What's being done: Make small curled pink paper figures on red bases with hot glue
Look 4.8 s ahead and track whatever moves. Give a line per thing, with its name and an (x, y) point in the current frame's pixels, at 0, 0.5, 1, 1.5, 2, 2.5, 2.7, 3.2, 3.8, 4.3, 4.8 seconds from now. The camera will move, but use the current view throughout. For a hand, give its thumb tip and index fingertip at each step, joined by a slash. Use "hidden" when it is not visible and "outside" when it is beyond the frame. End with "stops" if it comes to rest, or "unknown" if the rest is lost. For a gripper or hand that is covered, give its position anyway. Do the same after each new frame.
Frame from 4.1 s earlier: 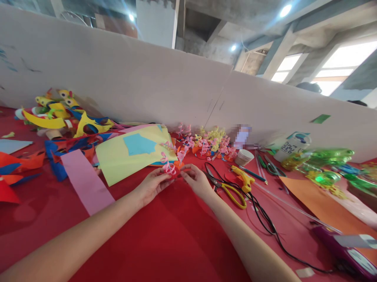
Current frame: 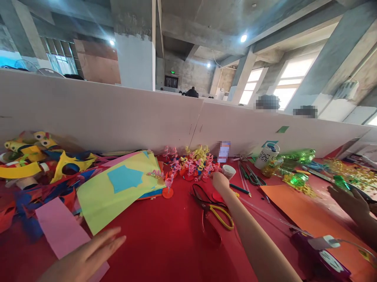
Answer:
pink paper strip: (66, 233) (66, 233) (66, 233) (77, 248) (79, 264) (119, 273) (113, 272) (113, 271) (113, 271) (120, 273) outside
right hand: (209, 176)/(210, 177) (185, 204)/(157, 206) (217, 194)/(219, 193) (198, 199)/(195, 199) (160, 239)/(159, 231) (164, 266)/(155, 262) (164, 266)/(156, 263) (181, 232)/(174, 228) (185, 224)/(181, 221) (181, 231)/(177, 227) (177, 240)/(175, 233)

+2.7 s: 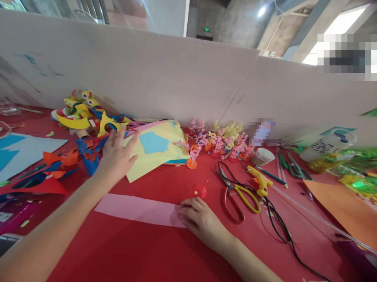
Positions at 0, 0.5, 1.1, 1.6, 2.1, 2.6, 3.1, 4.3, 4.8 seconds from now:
pink paper strip: (143, 210) (143, 210) (143, 210) (148, 213) (155, 232) (169, 221) (158, 206) (169, 200) (170, 199)
small red paper disc: (201, 191) (200, 190) hidden hidden hidden (199, 178) (195, 182) stops
left hand: (143, 154)/(145, 146) (193, 204)/(197, 188) (194, 201)/(199, 192) (166, 233)/(175, 211) (162, 249)/(179, 237) (184, 242)/(192, 223) (178, 215)/(184, 205) (178, 209)/(180, 210) (175, 203)/(178, 201)
right hand: (184, 219)/(177, 214) (200, 197)/(194, 193) (206, 192)/(201, 189) (200, 197)/(197, 192) (196, 203)/(195, 197) (200, 177)/(197, 177) (188, 223)/(187, 211) (197, 209)/(196, 211) (206, 204)/(208, 208)

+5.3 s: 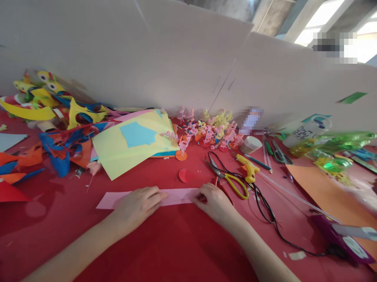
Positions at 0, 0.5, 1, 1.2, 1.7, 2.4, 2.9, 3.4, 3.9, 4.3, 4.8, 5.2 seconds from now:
pink paper strip: (153, 197) (151, 198) (149, 198) (149, 197) (150, 197) (153, 198) (155, 199) (155, 200) (155, 200) (162, 200) stops
left hand: (160, 201)/(168, 197) (152, 204)/(177, 204) (158, 204)/(177, 204) (157, 203)/(176, 204) (158, 204)/(176, 204) (159, 203)/(171, 198) (145, 204)/(148, 205) (144, 203)/(145, 204) (143, 203)/(145, 205) (150, 205)/(152, 205) (139, 206)/(141, 208) (137, 208)/(139, 209)
right hand: (194, 197)/(197, 202) (195, 197)/(198, 198) (184, 201)/(189, 193) (188, 200)/(189, 189) (204, 200)/(197, 186) (179, 202)/(175, 204) (180, 202)/(177, 205) (179, 202)/(172, 205) (182, 208)/(163, 207) (174, 216)/(158, 211) (165, 220)/(154, 210) (154, 224)/(145, 213)

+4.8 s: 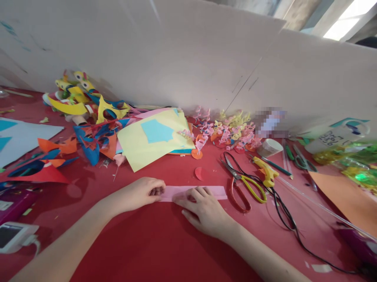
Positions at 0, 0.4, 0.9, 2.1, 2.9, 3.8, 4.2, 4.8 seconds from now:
pink paper strip: (178, 193) (178, 192) (178, 193) (177, 193) (175, 195) (219, 160) (220, 158) (231, 160)
left hand: (161, 196)/(161, 198) (158, 197)/(160, 199) (149, 198)/(149, 199) (126, 199)/(136, 197) (152, 200)/(150, 201) (188, 123)/(179, 104) (190, 132)/(181, 113) (166, 110)/(185, 121)
right hand: (183, 211)/(173, 201) (174, 213)/(165, 203) (172, 213)/(163, 201) (164, 214)/(156, 201) (172, 205)/(172, 197) (232, 166)/(233, 167) (232, 162)/(236, 164) (238, 159)/(239, 163)

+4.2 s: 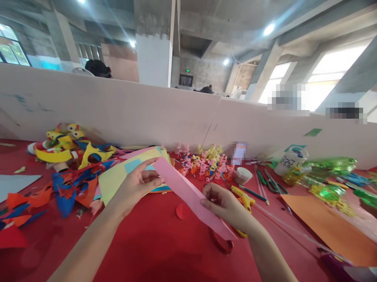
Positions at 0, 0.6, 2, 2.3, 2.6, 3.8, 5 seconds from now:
pink paper strip: (191, 197) (198, 198) (187, 227) (183, 209) (183, 202) (157, 175) (147, 174)
scissors with red and yellow handles: (225, 235) (225, 235) (225, 235) (225, 235) (225, 235) (225, 235) (224, 183)
left hand: (163, 177)/(158, 160) (145, 161)/(162, 166) (193, 223)/(183, 226) (186, 196)/(186, 201) (183, 189)/(178, 196) (166, 177)/(164, 177) (153, 167)/(149, 165)
right hand: (201, 199)/(206, 201) (202, 198)/(207, 200) (207, 182)/(208, 186) (197, 189)/(195, 203) (191, 194)/(192, 201) (200, 201)/(201, 208) (232, 184)/(206, 187)

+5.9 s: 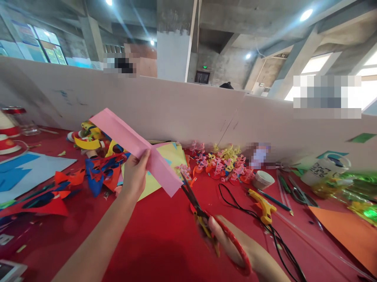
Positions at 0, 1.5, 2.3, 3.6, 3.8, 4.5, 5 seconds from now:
pink paper strip: (140, 150) (148, 151) (149, 151) (160, 154) (162, 154) (168, 162) (168, 177)
scissors with red and yellow handles: (207, 221) (207, 219) (206, 218) (208, 216) (209, 216) (210, 214) (209, 213)
left hand: (151, 150)/(149, 149) (158, 153)/(158, 156) (157, 153)/(157, 156) (169, 161)/(167, 159) (172, 164)/(169, 159) (175, 170)/(171, 172) (170, 170)/(173, 156)
right hand: (207, 217)/(207, 242) (203, 220)/(214, 237) (205, 220)/(215, 231) (206, 218)/(207, 233) (207, 217)/(207, 233) (208, 217)/(205, 234) (209, 216)/(212, 230)

